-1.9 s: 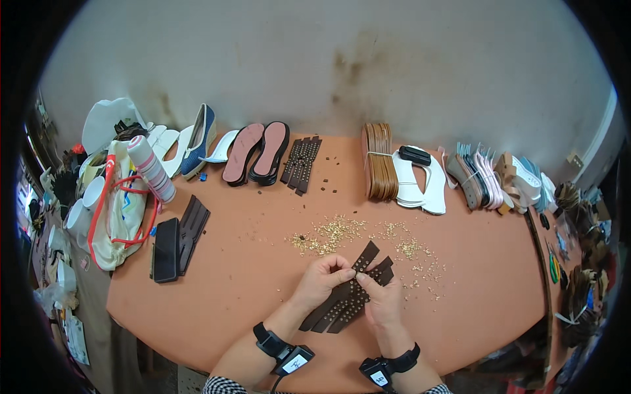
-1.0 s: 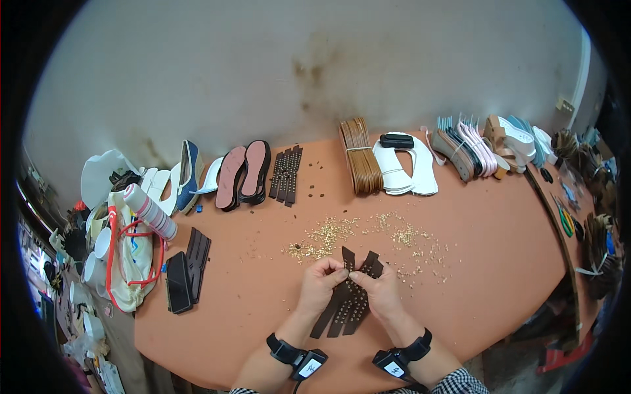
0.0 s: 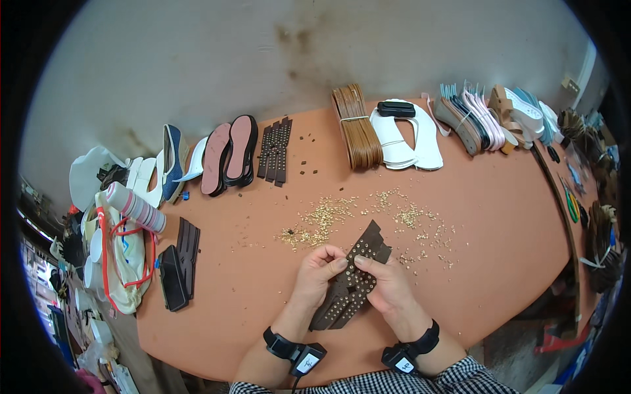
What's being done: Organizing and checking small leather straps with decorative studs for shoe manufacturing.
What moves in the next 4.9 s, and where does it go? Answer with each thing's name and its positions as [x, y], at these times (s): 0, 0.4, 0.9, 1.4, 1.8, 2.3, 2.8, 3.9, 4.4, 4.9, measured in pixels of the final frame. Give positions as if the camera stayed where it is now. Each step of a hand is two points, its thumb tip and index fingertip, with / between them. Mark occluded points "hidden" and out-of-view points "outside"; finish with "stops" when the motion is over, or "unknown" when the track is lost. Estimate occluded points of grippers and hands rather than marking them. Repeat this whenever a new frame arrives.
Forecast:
left hand: [344, 260]/[342, 257] [344, 264]/[338, 261] [344, 261]/[339, 261] [345, 264]/[341, 264] [346, 265]/[340, 262] [347, 258]/[342, 256] [343, 262]/[338, 259] [342, 263]/[335, 258] [344, 264]/[342, 260] [314, 242]/[313, 237]

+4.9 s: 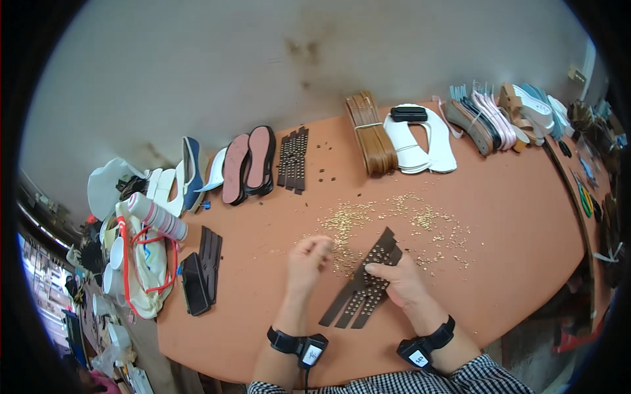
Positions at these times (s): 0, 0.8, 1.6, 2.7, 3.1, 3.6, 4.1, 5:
dark brown studded leather strap piece: [366, 280] [368, 279] [370, 275] [371, 277] [371, 275] [370, 277] [367, 285] [378, 270]
left hand: [330, 248]/[329, 243] [323, 252]/[319, 252] [353, 266]/[350, 265] [362, 276]/[354, 272] [361, 274]/[353, 270] [360, 275]/[353, 271] [359, 274]/[352, 273] [330, 261]/[327, 257]
right hand: [370, 265]/[371, 251] [379, 255]/[374, 252] [375, 261]/[375, 249] [372, 268]/[373, 255] [371, 267]/[372, 254] [370, 269]/[370, 258] [367, 272]/[368, 263] [387, 257]/[386, 249]

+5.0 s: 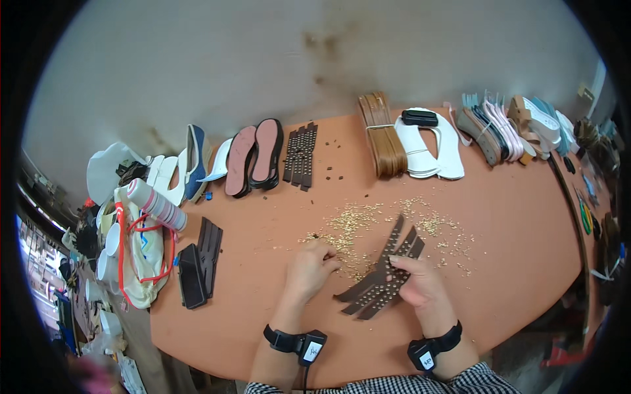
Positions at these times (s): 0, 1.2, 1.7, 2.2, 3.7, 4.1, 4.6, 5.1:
dark brown studded leather strap piece: [385, 273] [381, 274] [379, 272] [378, 275] [372, 283] [370, 286] stops
left hand: [334, 261]/[333, 256] [328, 251]/[329, 245] [340, 258]/[337, 255] [364, 279]/[356, 273] [363, 276]/[359, 265] [360, 278]/[355, 271] stops
right hand: [394, 261]/[393, 252] [385, 262]/[384, 252] [379, 265]/[382, 256] [377, 268]/[381, 262] [371, 274]/[370, 268] stops

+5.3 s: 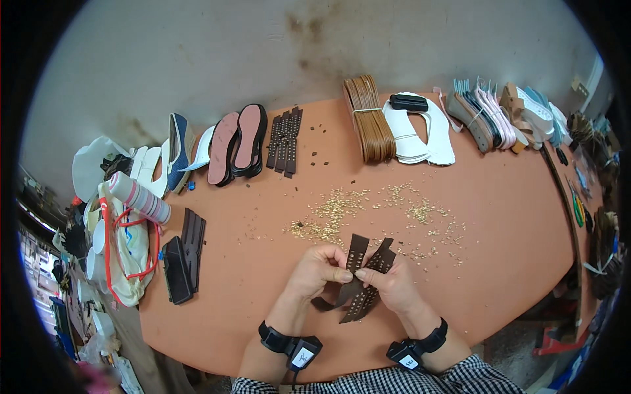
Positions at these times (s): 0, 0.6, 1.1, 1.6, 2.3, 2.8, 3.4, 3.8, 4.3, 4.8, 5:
dark brown studded leather strap piece: [361, 279] [382, 262] [379, 264] [382, 261] [374, 261] [372, 259] [374, 260] [371, 260] [372, 259] [367, 260] [366, 260]
left hand: [351, 272]/[345, 265] [319, 257]/[318, 252] [324, 249]/[320, 247] [315, 249]/[316, 243] [330, 251]/[324, 251] [327, 249]/[324, 248] [348, 263]/[343, 260] [354, 264]/[349, 261] [356, 262]/[349, 258] [353, 263]/[345, 255] [355, 260]/[347, 252]
right hand: [359, 270]/[358, 263] [385, 251]/[386, 242] [379, 252]/[380, 242] [381, 247]/[385, 241] [385, 247]/[369, 241] [386, 248]/[368, 239] [373, 258]/[372, 243] [368, 260]/[368, 245] [368, 260]/[367, 248] [365, 261]/[361, 250] [365, 261]/[360, 250]

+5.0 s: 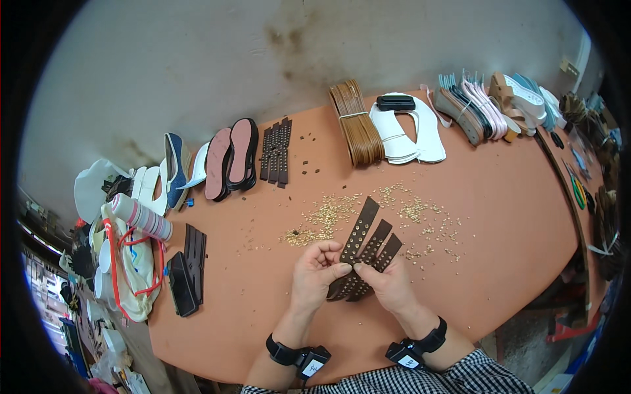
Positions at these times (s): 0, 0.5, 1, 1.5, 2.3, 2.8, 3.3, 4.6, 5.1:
dark brown studded leather strap piece: [360, 263] [359, 271] [390, 256] [386, 251] [370, 260] [368, 263] stops
left hand: [349, 264]/[341, 256] [344, 269]/[338, 261] [309, 256]/[309, 251] [309, 251]/[306, 249] [317, 248]/[315, 248] [348, 264]/[341, 264] [347, 263]/[341, 262] [350, 258]/[349, 256] [348, 260]/[346, 257]
right hand: [359, 264]/[352, 253] [355, 272]/[351, 259] [385, 251]/[388, 238] [386, 246]/[384, 234] [372, 254]/[371, 241] [363, 263]/[364, 249] [362, 266]/[360, 252] stops

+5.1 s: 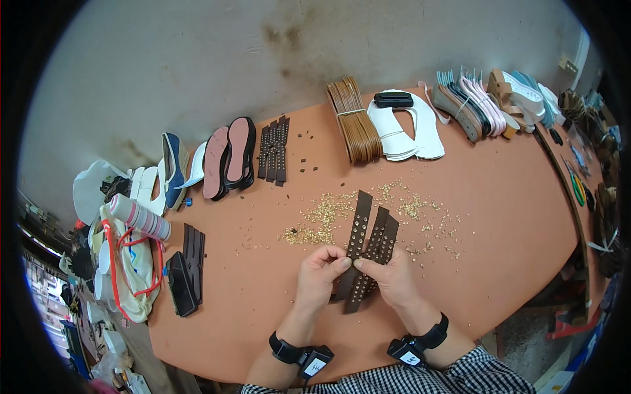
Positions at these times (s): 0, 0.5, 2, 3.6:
dark brown studded leather strap piece: [363, 259] [362, 260] [404, 247] [366, 261]
left hand: [347, 258]/[345, 255] [344, 261]/[343, 257] [320, 266]/[322, 262] [350, 268]/[345, 264]
right hand: [359, 260]/[357, 249] [357, 264]/[356, 252] [402, 238]/[400, 224] [361, 262]/[360, 248]

